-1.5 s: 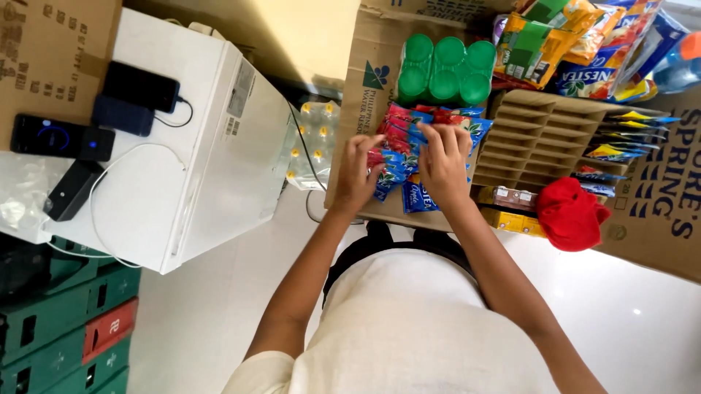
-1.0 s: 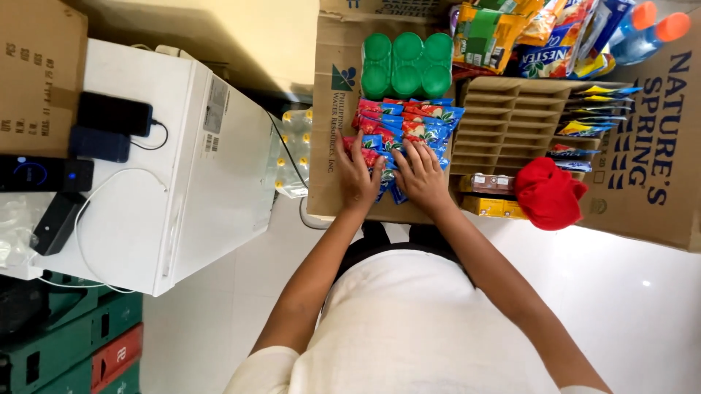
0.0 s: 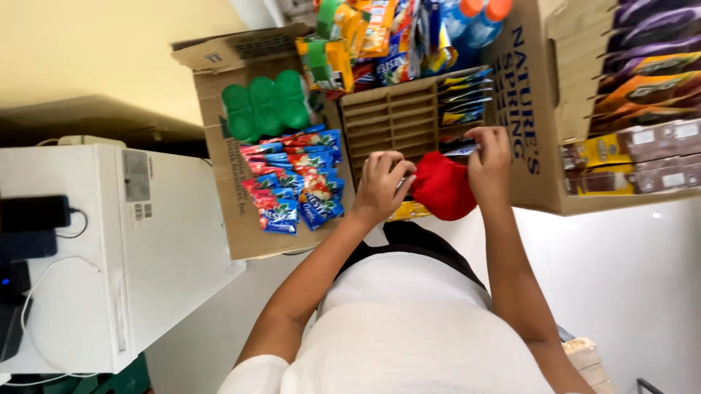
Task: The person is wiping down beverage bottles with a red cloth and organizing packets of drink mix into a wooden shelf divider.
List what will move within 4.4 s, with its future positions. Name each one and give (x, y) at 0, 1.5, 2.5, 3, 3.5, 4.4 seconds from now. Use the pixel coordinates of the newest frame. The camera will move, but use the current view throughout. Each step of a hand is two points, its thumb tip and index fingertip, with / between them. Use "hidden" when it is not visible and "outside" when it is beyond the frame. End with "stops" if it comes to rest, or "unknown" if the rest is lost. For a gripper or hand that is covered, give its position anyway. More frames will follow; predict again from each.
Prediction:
bunch of blue and yellow Nestea packets: (464, 96) (477, 96) (469, 81) (415, 117) (263, 213) (242, 214)
bunch of blue Nestea apple packets: (458, 146) (468, 136) (458, 132) (448, 138) (385, 149) (304, 193)
left hand: (416, 179)/(413, 169) (475, 87)/(471, 96) (469, 83)/(464, 90) (405, 130)/(402, 132) (247, 216)/(244, 218) (225, 220)/(212, 203)
right hand: (472, 155)/(461, 138) (483, 126)/(486, 127) (470, 125)/(475, 123) (462, 134)/(459, 140) (387, 150)/(391, 151) (282, 209)/(280, 186)

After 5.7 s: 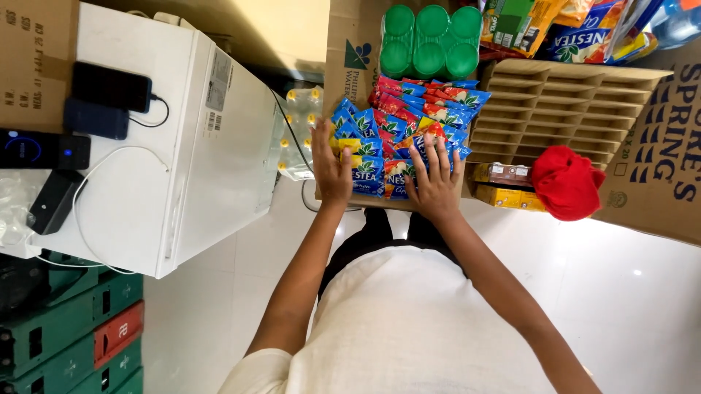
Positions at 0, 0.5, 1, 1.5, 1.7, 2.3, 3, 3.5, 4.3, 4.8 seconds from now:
red cloth: (566, 183) (566, 183) (564, 172) (596, 171) (565, 165) (567, 152) (555, 154) (558, 154) (576, 173) (566, 163)
wooden shelf divider: (561, 115) (561, 115) (561, 115) (561, 115) (561, 115) (561, 115) (561, 115) (561, 115) (584, 114) (563, 117)
left hand: (349, 148)/(328, 120) (382, 175)/(366, 149) (510, 176)/(515, 160) (526, 149)/(513, 118) (559, 169)/(543, 149) (579, 204)/(576, 152) (580, 190)/(567, 160) (580, 189)/(566, 161) (549, 109)/(545, 75) (514, 88)/(506, 57)
right hand: (404, 174)/(410, 145) (407, 183)/(409, 156) (551, 175)/(589, 154) (643, 159)/(674, 138) (608, 146)/(636, 133) (603, 127)/(615, 115) (581, 127)/(587, 123) (582, 125)/(588, 124) (626, 146)/(668, 125) (634, 136)/(634, 127)

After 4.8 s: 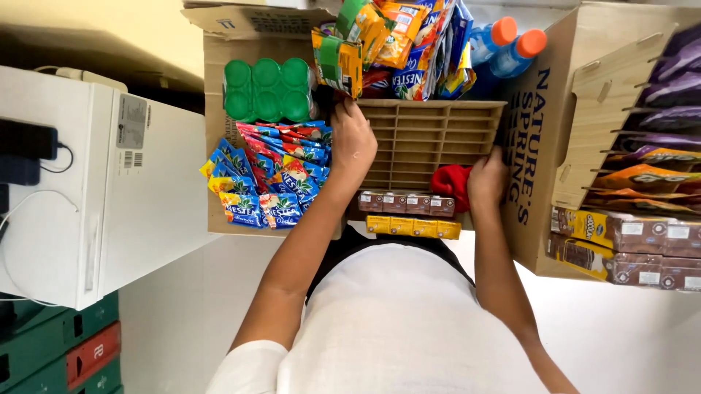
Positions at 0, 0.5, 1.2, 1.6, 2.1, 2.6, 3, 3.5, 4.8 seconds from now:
red cloth: (451, 184) (454, 186) (467, 187) (472, 195) (477, 195) (483, 201) (483, 204) (472, 197) (192, 345)
wooden shelf divider: (425, 146) (421, 151) (429, 147) (435, 154) (437, 149) (438, 150) (432, 152) (408, 146) (146, 340)
left hand: (365, 124)/(349, 97) (361, 136)/(344, 108) (347, 128)/(334, 109) (343, 136)/(334, 125) (325, 142)/(316, 141) (320, 131)/(312, 115) (325, 156)/(300, 125) (298, 175)/(259, 150) outside
right hand: (484, 162)/(486, 152) (491, 166)/(495, 151) (512, 162)/(515, 142) (518, 171)/(524, 151) (530, 169)/(536, 150) (541, 167)/(547, 144) (541, 168)/(546, 147) (520, 150)/(514, 129) (165, 313)/(162, 306)

